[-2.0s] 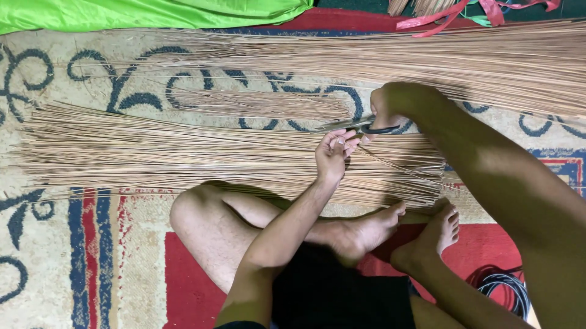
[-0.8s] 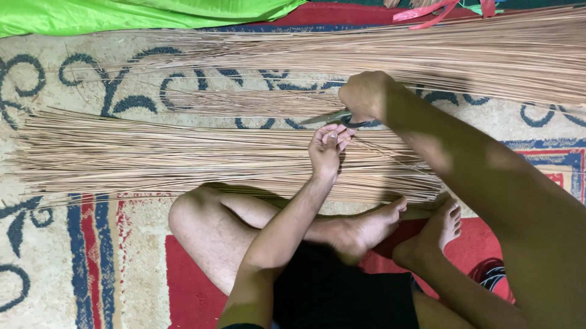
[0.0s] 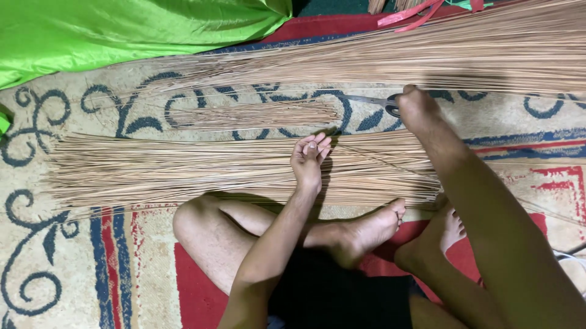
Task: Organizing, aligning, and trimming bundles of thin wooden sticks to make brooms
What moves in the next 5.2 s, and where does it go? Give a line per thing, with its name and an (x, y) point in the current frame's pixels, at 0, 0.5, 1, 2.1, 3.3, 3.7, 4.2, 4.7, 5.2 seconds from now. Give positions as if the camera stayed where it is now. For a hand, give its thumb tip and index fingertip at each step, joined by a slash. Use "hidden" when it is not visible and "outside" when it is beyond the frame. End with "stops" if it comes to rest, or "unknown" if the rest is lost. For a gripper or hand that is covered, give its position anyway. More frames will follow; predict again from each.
few thin wooden sticks: (430, 178) (435, 178) (451, 184) (351, 161) (276, 168) hidden hidden hidden hidden
left hand: (313, 144)/(313, 137) (280, 139)/(280, 132) (332, 166)/(332, 160) (327, 166)/(327, 161) (315, 167)/(313, 164) (322, 167)/(318, 162) (320, 166)/(321, 162) (298, 137)/(294, 134) (277, 94)/(276, 92)
right hand: (401, 113)/(407, 105) (351, 158)/(349, 162) (351, 166)/(346, 163) (365, 172)/(359, 168) (380, 165)/(381, 163) (384, 164)/(387, 159) (389, 164)/(392, 159) (369, 141)/(373, 135) (343, 123)/(346, 118)

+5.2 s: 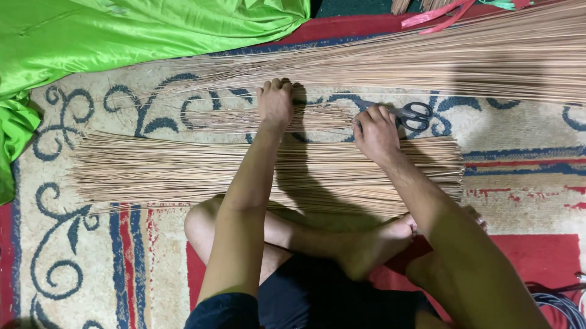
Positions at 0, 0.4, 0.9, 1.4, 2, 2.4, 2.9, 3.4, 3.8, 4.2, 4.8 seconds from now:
few thin wooden sticks: hidden hidden hidden (428, 90) (434, 93) (461, 121) (458, 156) (404, 161) (358, 166) (319, 159) (251, 182)
left hand: (290, 95)/(289, 93) (289, 95)/(292, 92) (295, 92)/(294, 93) (296, 96)/(296, 96) (294, 94)/(297, 92) (302, 134)/(306, 132) (317, 155)/(312, 150) (302, 161)/(303, 158) (339, 172)/(342, 167) (299, 165)/(302, 160) (349, 176)/(348, 172)
right hand: (355, 128)/(358, 123) (350, 126)/(354, 119) (348, 127)/(351, 120) (346, 125)/(350, 117) (353, 118)/(357, 107) (349, 129)/(352, 120) (370, 149)/(373, 146) (395, 166)/(394, 155) (369, 170)/(369, 165) (403, 167)/(403, 156) (376, 175)/(377, 169)

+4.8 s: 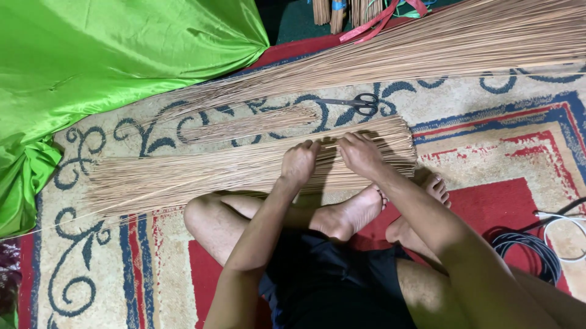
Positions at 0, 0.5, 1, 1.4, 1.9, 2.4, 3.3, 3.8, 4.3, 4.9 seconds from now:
few thin wooden sticks: (238, 170) (246, 155) (249, 154) (248, 155) (246, 151) (244, 155) (266, 154) (275, 148) (301, 143) (327, 139)
left hand: (317, 153)/(316, 151) (323, 145)/(322, 145) (323, 147)/(322, 147) (322, 148)/(322, 147) (320, 139)/(322, 136) (314, 135)/(320, 133) (323, 145)/(325, 147) (319, 149)/(321, 147) (323, 148)/(324, 145) (307, 148)/(313, 141)
right hand: (340, 150)/(340, 146) (401, 135)/(399, 129) (399, 138)/(400, 135) (400, 138)/(401, 133) (413, 123)/(409, 113) (407, 105)/(411, 96) (360, 123)/(353, 114) (359, 140)/(354, 140) (340, 145)/(335, 139) (354, 144)/(353, 137)

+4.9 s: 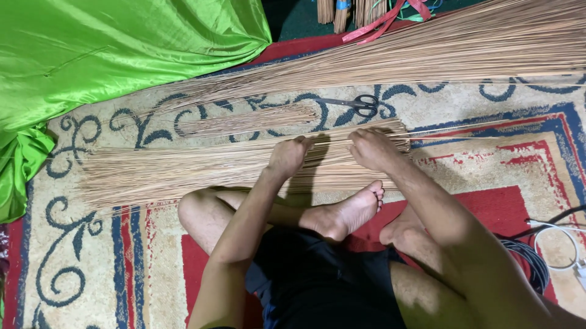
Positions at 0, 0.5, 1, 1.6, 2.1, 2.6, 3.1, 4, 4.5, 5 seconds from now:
black-handled scissors: (351, 104) (351, 104) (351, 104) (351, 104) (351, 104) (351, 104) (351, 104) (352, 104) (342, 107) (302, 119)
few thin wooden sticks: (325, 143) (352, 139) (384, 143) (393, 144) (411, 142) (414, 152) (405, 147) (402, 147) (386, 147) (379, 149)
left hand: (304, 151)/(311, 144) (299, 153)/(302, 150) (316, 154)/(319, 152) (319, 157)/(323, 155) (303, 158)/(306, 157) (301, 160)/(303, 159) (268, 149)/(271, 139) (295, 143)/(297, 135) (294, 140)/(297, 131) (297, 140)/(302, 133)
right hand: (352, 149)/(351, 142) (368, 142)/(363, 139) (337, 154)/(336, 151) (334, 155)/(333, 155) (362, 150)/(361, 150) (320, 157)/(312, 154) (325, 149)/(320, 149) (364, 114)/(368, 109) (365, 120)/(362, 108) (320, 131)/(332, 118)

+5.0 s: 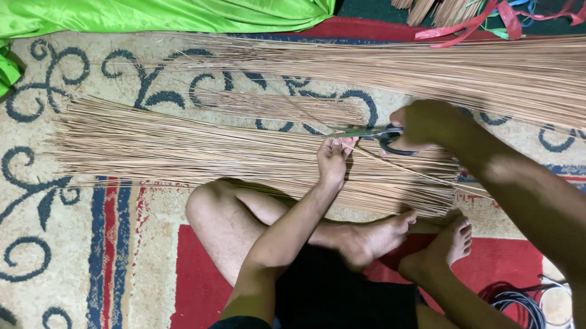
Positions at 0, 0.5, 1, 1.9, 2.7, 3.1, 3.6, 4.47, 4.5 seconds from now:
black-handled scissors: (374, 134) (362, 129) (357, 128) (345, 126) (399, 112) stops
few thin wooden sticks: (430, 177) (427, 178) (424, 178) (421, 176) (440, 176) (454, 182) (460, 184) (444, 180) (428, 175)
left hand: (336, 141)/(344, 135) (337, 139)/(346, 136) (338, 138)/(346, 136) (336, 136)/(345, 130) (321, 136)/(328, 127) (319, 137)/(326, 129) (286, 126)/(292, 116) (339, 162)/(340, 152) (336, 161)/(333, 150)
right hand: (386, 151)/(400, 137) (376, 142)/(382, 124) (369, 140)/(377, 125) (361, 130)/(371, 119) (411, 125)/(418, 112) (410, 124)/(413, 121) (382, 160)/(376, 161) (386, 171)/(373, 164) (391, 172)/(378, 164)

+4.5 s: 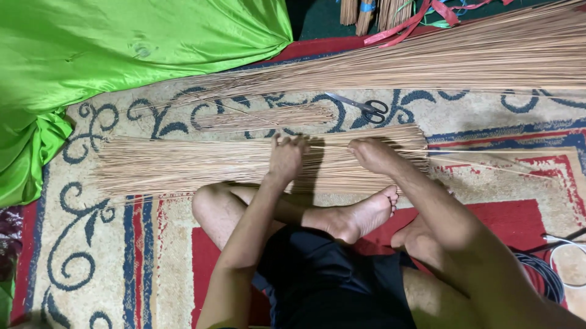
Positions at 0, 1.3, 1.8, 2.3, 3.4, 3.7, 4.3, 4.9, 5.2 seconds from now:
few thin wooden sticks: (389, 150) (304, 155) (272, 155) hidden hidden hidden hidden hidden hidden
thin stick tip offcut: (224, 107) (224, 107) (224, 107) (224, 107) (224, 107) (224, 107) (223, 107) (258, 102) (264, 95)
left hand: (308, 152)/(306, 144) (326, 159)/(330, 155) (296, 161)/(300, 158) (318, 162)/(323, 160) (292, 158)/(292, 147) (264, 142)/(263, 139) (264, 139)/(263, 135) (266, 107)/(265, 107) (263, 102)/(261, 98)
right hand: (356, 153)/(345, 149) (339, 157)/(339, 156) (366, 153)/(364, 149) (373, 156)/(372, 153) (347, 149)/(347, 145) (288, 134)/(290, 130) (275, 126)/(277, 123) (302, 113)/(302, 108) (307, 113)/(307, 107)

